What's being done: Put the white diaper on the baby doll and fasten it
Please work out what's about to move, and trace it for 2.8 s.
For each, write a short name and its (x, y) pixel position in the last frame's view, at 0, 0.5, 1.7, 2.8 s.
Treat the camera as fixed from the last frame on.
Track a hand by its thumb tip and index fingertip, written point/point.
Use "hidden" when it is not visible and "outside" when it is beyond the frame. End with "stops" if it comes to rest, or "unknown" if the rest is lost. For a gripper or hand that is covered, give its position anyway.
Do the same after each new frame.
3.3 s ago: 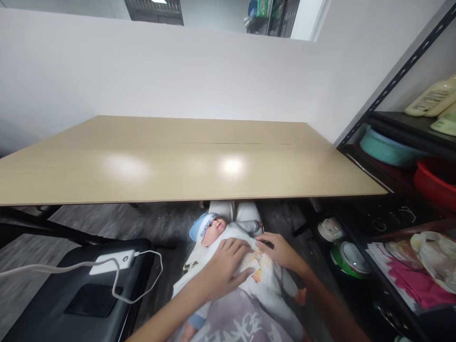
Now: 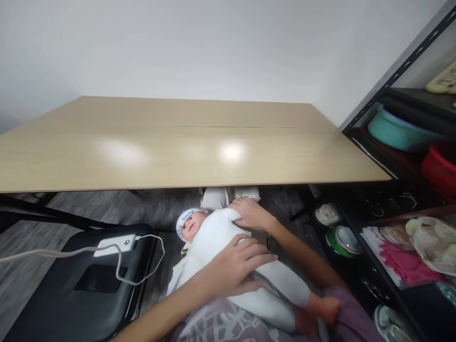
baby doll in white outfit: (229, 258) (230, 262) (227, 153) (224, 122)
left hand: (266, 286)/(274, 261) (191, 271)/(173, 253) (202, 151)/(192, 149) (197, 126)/(191, 121)
right hand: (233, 221)/(227, 212) (237, 217)/(229, 209) (252, 150)/(259, 151) (251, 127)/(254, 121)

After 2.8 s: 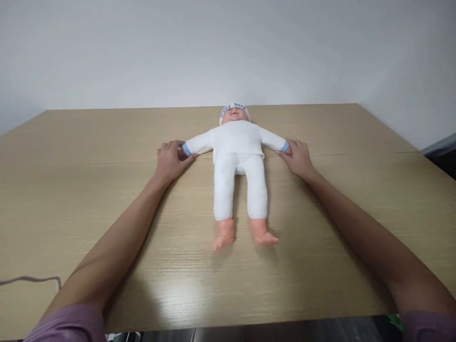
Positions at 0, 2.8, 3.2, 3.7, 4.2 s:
white diaper: hidden outside outside (268, 329) (259, 319)
left hand: (196, 155)/(187, 147) outside unknown
right hand: (278, 152)/(281, 141) outside unknown

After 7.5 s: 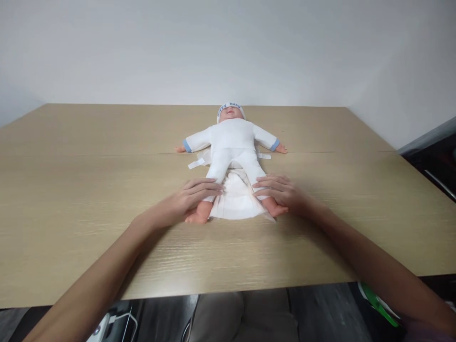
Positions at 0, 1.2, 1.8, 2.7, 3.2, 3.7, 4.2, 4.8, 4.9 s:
baby doll in white outfit: (234, 150) (235, 174) stops
white diaper: (237, 190) (233, 153) (235, 174) (235, 181) (235, 183) (234, 177) stops
left hand: (205, 208)/(223, 195) (224, 128)/(222, 137) (213, 145)/(212, 148) (261, 174)/(257, 159) (256, 175)/(254, 158) (217, 167)/(214, 150) (202, 183)/(190, 185) (228, 149)/(221, 165) (220, 149)/(216, 156)
right hand: (270, 196)/(255, 198) (247, 136)/(247, 143) (264, 160)/(265, 163) (274, 170)/(278, 175) (248, 158)/(254, 163) (254, 180)/(245, 161) (213, 165)/(217, 163) (216, 163)/(216, 152) (221, 155)/(217, 149)

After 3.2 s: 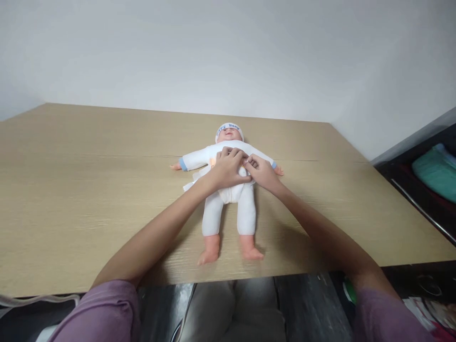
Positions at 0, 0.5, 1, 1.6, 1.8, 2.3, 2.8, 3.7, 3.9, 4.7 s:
left hand: (249, 177)/(248, 163) (215, 169)/(213, 154) (200, 184)/(188, 186) (226, 154)/(218, 168) (218, 153)/(214, 160) (208, 160)/(206, 163) (226, 204)/(217, 205) (225, 199)/(220, 201) (225, 198)/(213, 192) (226, 195)/(222, 195)
right hand: (243, 162)/(247, 167) (247, 181)/(240, 165) (212, 167)/(215, 166) (214, 166)/(214, 156) (219, 159)/(215, 153) (234, 163)/(223, 156) (238, 202)/(243, 204) (233, 208)/(236, 204) (237, 200)/(243, 195) (239, 199)/(241, 199)

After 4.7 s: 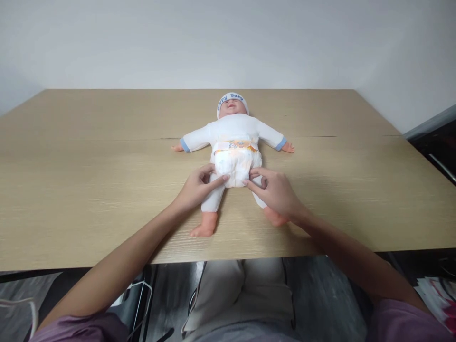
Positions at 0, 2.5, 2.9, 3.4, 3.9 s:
baby doll in white outfit: (234, 150) outside outside outside outside
white diaper: (234, 163) outside outside outside outside
right hand: (245, 181)/(247, 181) (273, 304)/(254, 281) outside/(274, 322) (294, 293)/(283, 284) outside

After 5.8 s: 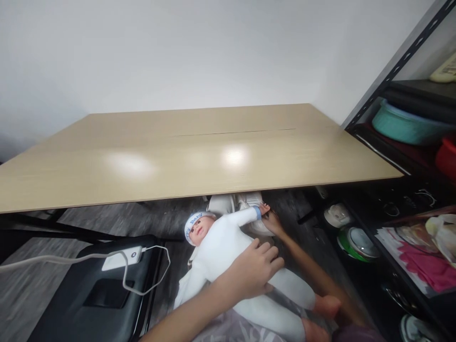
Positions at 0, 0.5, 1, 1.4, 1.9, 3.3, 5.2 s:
baby doll in white outfit: (239, 263) (237, 262) (235, 273) (256, 249) (244, 184) (224, 131) (224, 122)
white diaper: (253, 204) (249, 200) (249, 200) hidden hidden hidden (244, 230)
left hand: (275, 287)/(276, 266) (271, 287)/(274, 266) (209, 295)/(209, 294) (218, 236)/(202, 213) (217, 176)/(213, 161) (199, 132)/(195, 126) (241, 245)/(243, 239)
right hand: (258, 214)/(258, 206) (256, 225)/(242, 209) (238, 230)/(233, 221) (274, 206)/(271, 198) (267, 168)/(273, 168) (247, 128)/(250, 123) (257, 246)/(265, 237)

